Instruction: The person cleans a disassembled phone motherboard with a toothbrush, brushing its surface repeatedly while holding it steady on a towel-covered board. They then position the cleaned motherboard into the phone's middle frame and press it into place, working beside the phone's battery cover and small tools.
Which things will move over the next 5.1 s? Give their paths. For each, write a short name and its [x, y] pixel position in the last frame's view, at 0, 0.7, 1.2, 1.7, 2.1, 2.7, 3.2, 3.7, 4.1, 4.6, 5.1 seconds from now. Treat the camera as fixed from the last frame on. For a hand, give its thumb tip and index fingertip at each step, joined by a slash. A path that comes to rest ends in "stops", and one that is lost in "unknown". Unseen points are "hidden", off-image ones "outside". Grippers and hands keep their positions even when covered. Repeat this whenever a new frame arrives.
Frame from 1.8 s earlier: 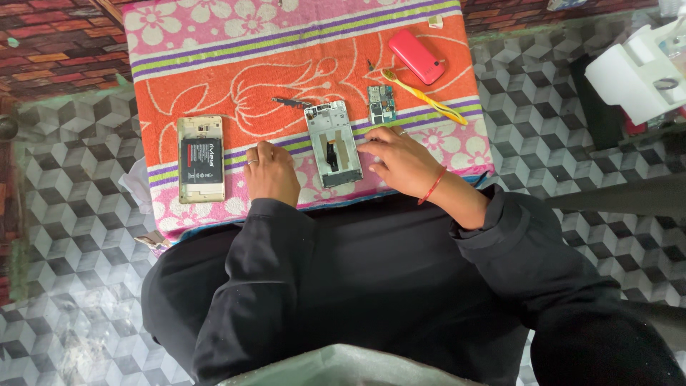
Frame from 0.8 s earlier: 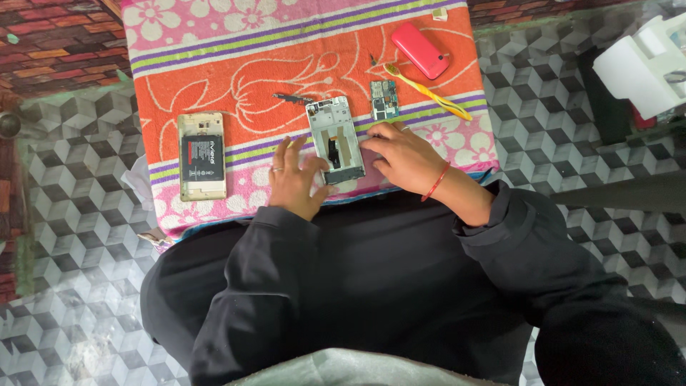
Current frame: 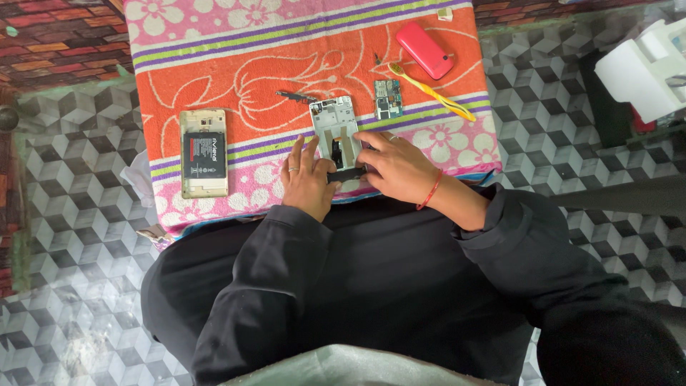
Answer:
yellow toothbrush: [432, 93] [432, 93] [432, 93] [428, 94] [400, 157] [373, 175] [380, 167] [393, 166] [394, 167] [385, 169] [373, 170]
black rectangular plastic cover strip: [346, 174] [271, 147] [269, 157] [262, 158] stops
left hand: [337, 189]/[332, 171] [266, 165]/[254, 147] [257, 170]/[245, 156] [323, 191]/[336, 159] [340, 193]/[335, 144] stops
right hand: [367, 178]/[365, 168] [377, 164]/[364, 141] [388, 144]/[381, 118] [436, 108]/[438, 96] [422, 156]/[409, 149] [392, 175]/[385, 170] [398, 170]/[393, 164] [413, 166]/[406, 163] [415, 167]/[407, 165] [404, 171]/[401, 169] [392, 172]/[388, 169]

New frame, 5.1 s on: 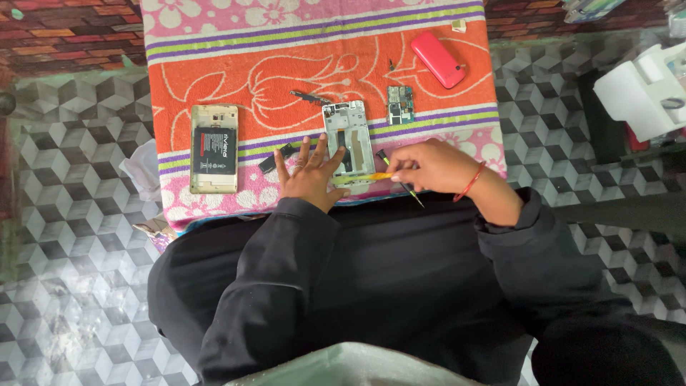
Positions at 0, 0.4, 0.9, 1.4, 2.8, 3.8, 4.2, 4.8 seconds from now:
yellow toothbrush: [381, 176] [396, 175] [384, 155] [375, 111] [367, 142] [361, 133] [367, 130] [389, 176]
left hand: [347, 197]/[344, 150] [347, 196]/[344, 150] [346, 195]/[337, 142] [354, 189]/[344, 145] [365, 170]/[342, 135] [364, 171]/[341, 135] [364, 171]/[334, 131] [365, 173]/[321, 129]
right hand: [399, 179]/[395, 176] [413, 177]/[408, 174] [401, 151]/[393, 147] [384, 115]/[380, 108] [381, 142]/[378, 133] [375, 134]/[370, 123] [373, 140]/[367, 128] [401, 190]/[396, 179]

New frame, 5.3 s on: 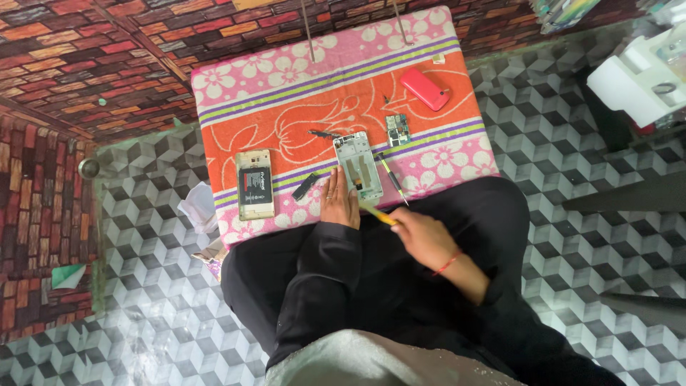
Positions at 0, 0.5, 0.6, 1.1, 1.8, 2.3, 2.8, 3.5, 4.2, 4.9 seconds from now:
yellow toothbrush: [385, 218] [406, 215] [404, 217] [385, 165] [438, 116] [430, 104] stops
green phone motherboard: [398, 130] [398, 130] [398, 130] [398, 130] [398, 130] [399, 131] [413, 109] [429, 99] [409, 113] [354, 143]
right hand: [394, 225]/[394, 217] [414, 231]/[409, 215] [411, 237]/[401, 213] [380, 178]/[371, 159] [430, 122]/[426, 93] [385, 147]/[388, 109] [407, 93]/[402, 92] [446, 72]/[434, 75] [421, 86]/[411, 93] [341, 128]/[337, 121]

